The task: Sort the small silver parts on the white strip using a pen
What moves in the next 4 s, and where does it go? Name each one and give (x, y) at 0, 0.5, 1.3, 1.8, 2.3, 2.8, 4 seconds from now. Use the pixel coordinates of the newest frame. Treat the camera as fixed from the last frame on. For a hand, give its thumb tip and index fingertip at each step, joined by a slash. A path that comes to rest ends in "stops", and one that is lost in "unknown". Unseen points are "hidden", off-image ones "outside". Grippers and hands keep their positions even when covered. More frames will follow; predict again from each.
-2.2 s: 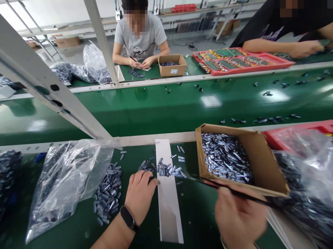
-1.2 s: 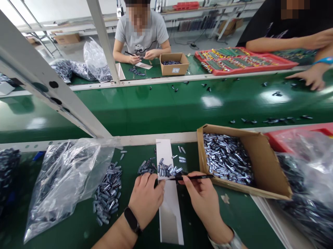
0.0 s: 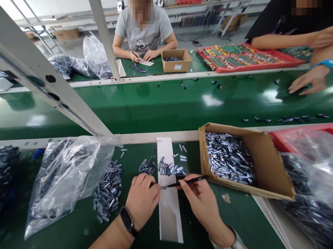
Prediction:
black pen-like tweezers: (187, 181) (187, 182) (187, 182) (188, 188) (228, 191) (186, 176) (187, 183)
small silver part: (163, 187) (163, 188) (163, 188) (164, 190) (181, 183) hidden hidden
left hand: (154, 186)/(156, 192) (153, 186)/(156, 193) (155, 187)/(161, 191) (154, 185)/(158, 186) (147, 174)/(153, 176) (155, 186)/(158, 189) (154, 188)/(158, 194)
right hand: (179, 178)/(183, 181) (180, 178)/(183, 181) (179, 179)/(181, 182) (180, 184)/(180, 187) (209, 186)/(213, 185) (177, 174)/(181, 176) (180, 179)/(183, 182)

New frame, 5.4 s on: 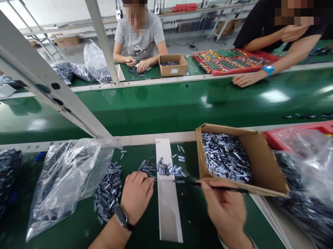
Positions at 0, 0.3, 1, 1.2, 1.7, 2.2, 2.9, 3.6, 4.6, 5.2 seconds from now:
black pen-like tweezers: (219, 187) (207, 184) (184, 176) (184, 176) (187, 178) (184, 183) (186, 184) (271, 202) (183, 178) (182, 176)
small silver part: hidden (159, 187) (161, 191) (162, 192) (162, 191) (163, 191) (163, 191) (182, 181) hidden hidden
left hand: (148, 181)/(153, 182) (151, 185)/(155, 190) (155, 190)/(158, 195) (157, 192)/(157, 196) (155, 190)/(157, 197) (153, 191)/(157, 197) (154, 191)/(160, 195) (147, 178)/(152, 181) (155, 189)/(160, 189) (154, 189)/(160, 193)

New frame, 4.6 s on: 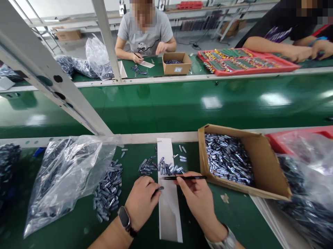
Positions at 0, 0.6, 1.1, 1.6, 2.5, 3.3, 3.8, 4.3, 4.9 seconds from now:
small silver part: (160, 188) (162, 189) (161, 189) (161, 189) (161, 189) (161, 189) (162, 188) (182, 180) hidden
left hand: (155, 188)/(161, 189) (155, 188)/(160, 193) (154, 188)/(159, 192) (154, 188)/(159, 193) (154, 188)/(160, 193) (152, 189)/(158, 194) (154, 190)/(162, 192) (146, 180)/(151, 180) (152, 183)/(155, 186)

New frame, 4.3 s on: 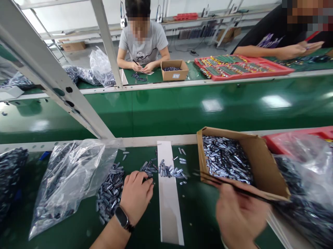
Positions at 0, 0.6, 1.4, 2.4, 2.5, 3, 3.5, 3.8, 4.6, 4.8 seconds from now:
left hand: (147, 182)/(152, 182) (153, 186)/(156, 188) (157, 190)/(158, 190) (156, 190)/(159, 192) (157, 190)/(160, 192) (160, 191)/(162, 194) (160, 190)/(160, 195) stops

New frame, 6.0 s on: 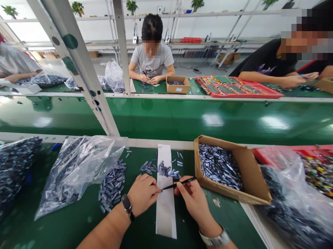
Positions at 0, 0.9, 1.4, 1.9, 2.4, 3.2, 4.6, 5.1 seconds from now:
black pen-like tweezers: (179, 183) (227, 189) (178, 178) (179, 178) (179, 177) (179, 177) (183, 179) (181, 183)
small silver part: (161, 190) (180, 182) hidden hidden hidden hidden hidden hidden
small silver part: hidden hidden (154, 184) (157, 185) (158, 187) (158, 188) stops
left hand: (155, 191)/(160, 194) (147, 180)/(152, 182) (151, 187)/(154, 185) (151, 185)/(156, 187) (151, 187)/(156, 189) (152, 187)/(156, 190) stops
right hand: (176, 180)/(178, 183) (191, 178)/(198, 176) (177, 175)/(179, 177) (178, 175)/(179, 176) (179, 173)/(180, 176) (178, 172)/(180, 175) (184, 176)/(185, 178) (179, 179)/(181, 181)

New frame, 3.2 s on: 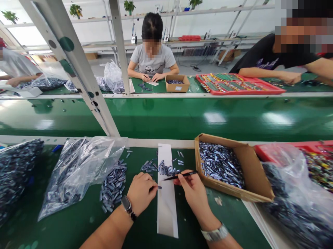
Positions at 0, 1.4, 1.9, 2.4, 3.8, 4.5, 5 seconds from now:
black pen-like tweezers: (180, 176) (184, 178) (182, 182) (181, 182) (181, 183) (260, 192) (183, 180)
left hand: (153, 186)/(157, 190) (155, 188)/(158, 191) (154, 188)/(158, 192) (154, 188)/(159, 192) (154, 188)/(158, 193) (151, 191)/(156, 194) (158, 194)/(163, 193)
right hand: (178, 171)/(181, 175) (185, 175)/(186, 177) (180, 178)/(182, 180) (180, 177)/(182, 180) (180, 180)/(182, 181) (246, 180)/(251, 186) (182, 177)/(183, 179)

